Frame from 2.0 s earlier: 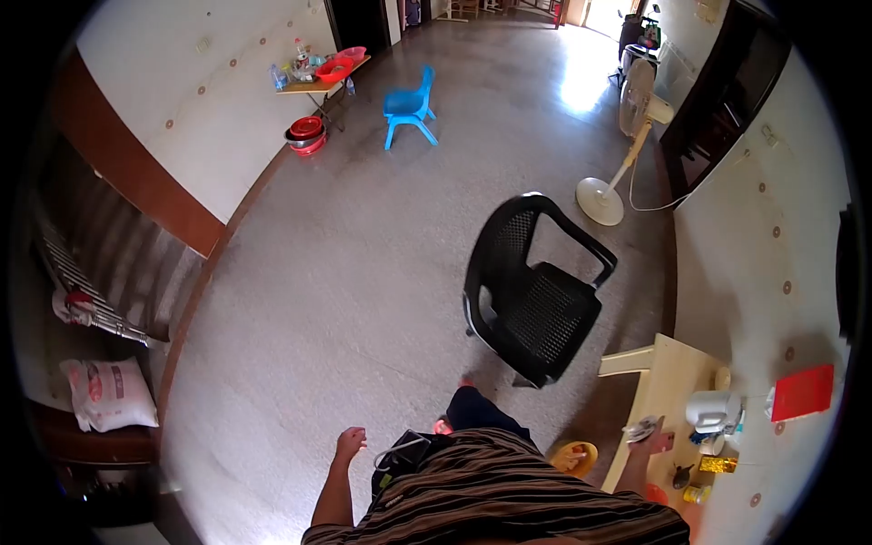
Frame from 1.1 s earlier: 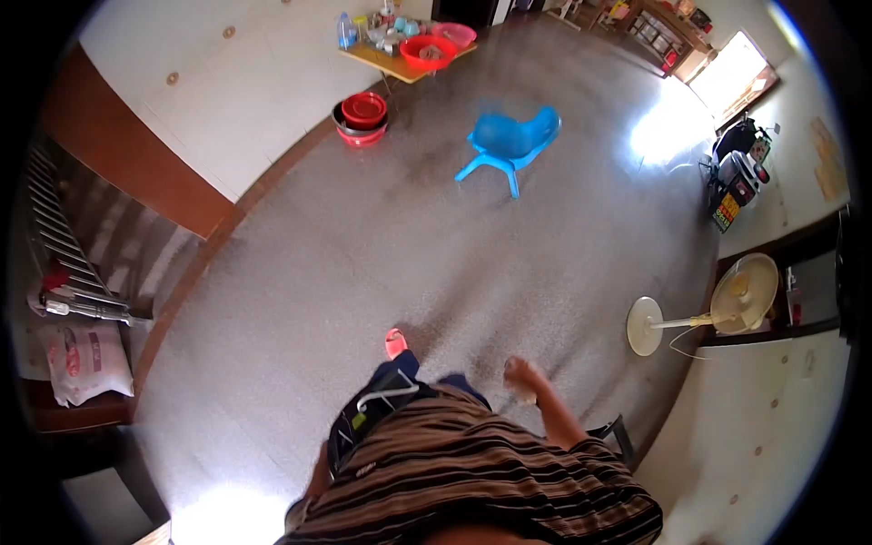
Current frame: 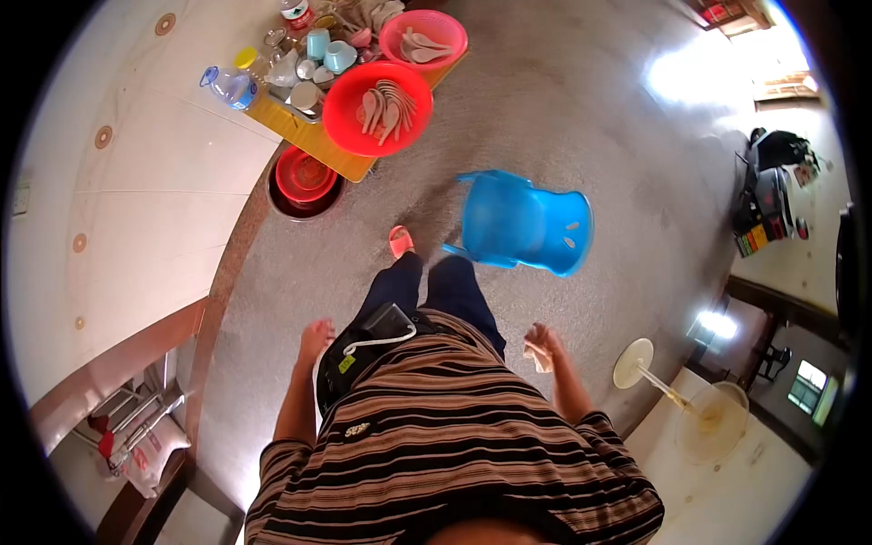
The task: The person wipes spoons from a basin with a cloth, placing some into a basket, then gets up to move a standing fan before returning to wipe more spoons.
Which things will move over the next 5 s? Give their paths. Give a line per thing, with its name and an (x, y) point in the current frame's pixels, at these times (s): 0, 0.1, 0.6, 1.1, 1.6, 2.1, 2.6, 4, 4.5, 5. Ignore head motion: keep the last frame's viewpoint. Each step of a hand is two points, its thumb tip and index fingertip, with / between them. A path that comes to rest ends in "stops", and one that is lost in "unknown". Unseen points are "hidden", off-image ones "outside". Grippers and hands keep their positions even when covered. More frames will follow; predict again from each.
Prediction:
white cloth: (537, 354) (533, 339) (509, 128) (467, 98) (483, 111) (475, 121) (433, 145) (460, 187) (431, 116) (424, 116)
left hand: (326, 323)/(331, 322) (320, 289)/(326, 288) (379, 215)/(379, 220) (418, 201)/(401, 194) (412, 183)/(400, 175) (426, 192)/(413, 189) (430, 224)/(414, 231) (413, 266)/(403, 265) (376, 181)/(370, 178) (361, 169)/(350, 172)
right hand: (530, 331)/(533, 323) (519, 320)/(527, 310) (499, 122)/(506, 121) (463, 101)/(462, 97) (476, 113)/(476, 108) (465, 124)/(458, 118) (432, 153)/(422, 149) (449, 192)/(441, 188) (429, 116)/(416, 101) (417, 111)/(412, 108)

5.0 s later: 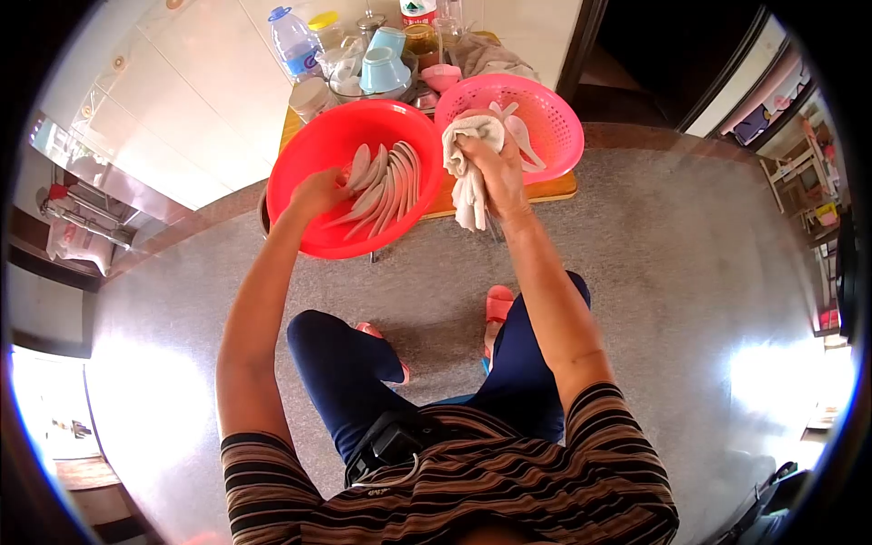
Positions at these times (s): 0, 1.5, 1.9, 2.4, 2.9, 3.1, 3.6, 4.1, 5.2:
white cloth: (469, 161) (579, 235) (571, 217) (577, 218) (590, 221) (606, 223) (626, 218) (646, 216) (640, 220)
left hand: (351, 189)/(341, 183) (276, 227)/(285, 228) (287, 226)/(295, 227) (285, 227)/(295, 229) (277, 232)/(288, 233) (273, 236)/(284, 240) (265, 243)/(275, 248) (256, 251)/(267, 255) (260, 249)/(269, 240)
right hand: (461, 139)/(457, 129) (584, 194)/(578, 201) (575, 175)/(572, 191) (574, 179)/(573, 192) (583, 183)/(580, 196) (589, 184)/(587, 198) (601, 184)/(606, 200) (615, 187)/(617, 198) (612, 179)/(611, 195)

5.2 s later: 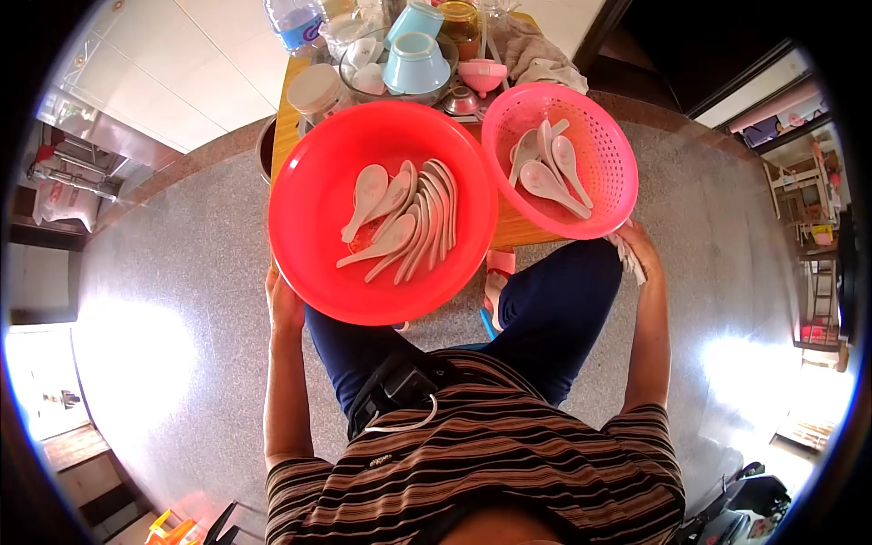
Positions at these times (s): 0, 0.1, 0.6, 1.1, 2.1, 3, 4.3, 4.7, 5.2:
white cloth: (628, 256) (625, 256) (610, 257) (600, 247) (597, 273) hidden (546, 305) (535, 299) (516, 293)
left hand: (288, 256)/(294, 243) (288, 255)/(294, 242) (288, 240)/(294, 226) (292, 231)/(297, 220) (287, 270)/(298, 264) (376, 363)/(379, 366) (316, 219)/(317, 208) (344, 195)/(340, 185) (372, 197)/(358, 186)
right hand: (613, 215)/(609, 226) (612, 219)/(608, 229) (603, 224)/(601, 238) (599, 214)/(595, 226) (599, 251)/(595, 258) (508, 341)/(512, 340) (543, 297)/(546, 288) (539, 290)/(533, 281) (512, 276)/(508, 264)

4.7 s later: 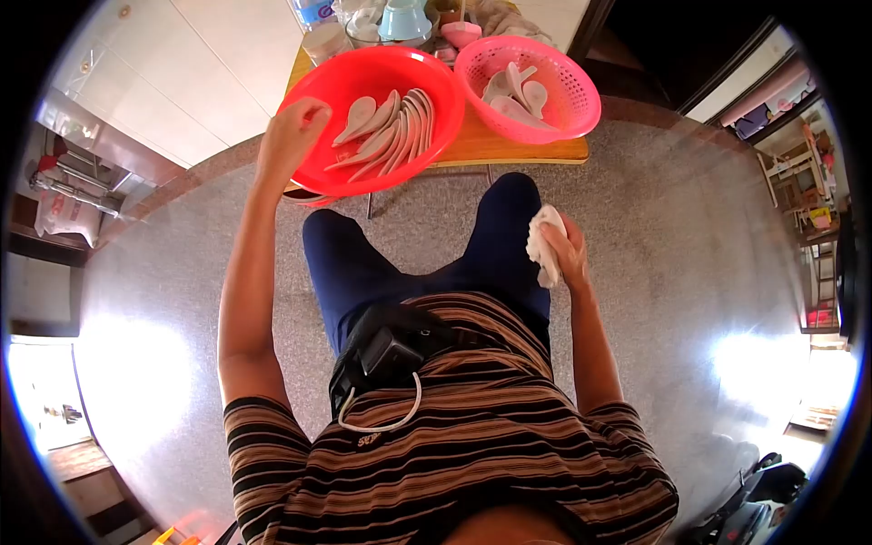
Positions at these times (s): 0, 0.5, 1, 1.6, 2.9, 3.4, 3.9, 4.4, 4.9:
white cloth: (544, 243) (519, 212) (501, 171) (391, 19) (379, 54) (380, 59) (380, 65) (360, 50) (349, 61)
white ceramic soup spoon: (356, 117) (356, 117) (357, 112) (363, 69) (363, 89) (366, 89) (341, 64) (344, 59) (337, 54)
left hand: (327, 113)/(324, 111) (357, 133)/(344, 128) (350, 134)/(333, 137) (347, 78)/(338, 95) (350, 93)/(342, 101) (353, 93)/(345, 104) (336, 83)/(341, 95) (341, 77)/(348, 87) (336, 74)/(342, 84)
right hand: (546, 227)/(539, 224) (510, 186)/(505, 178) (484, 149)/(487, 146) outside/(374, 4) (361, 44)/(368, 35) (361, 49)/(367, 40) (355, 50)/(363, 39) (355, 53)/(360, 48) (346, 68)/(347, 55)

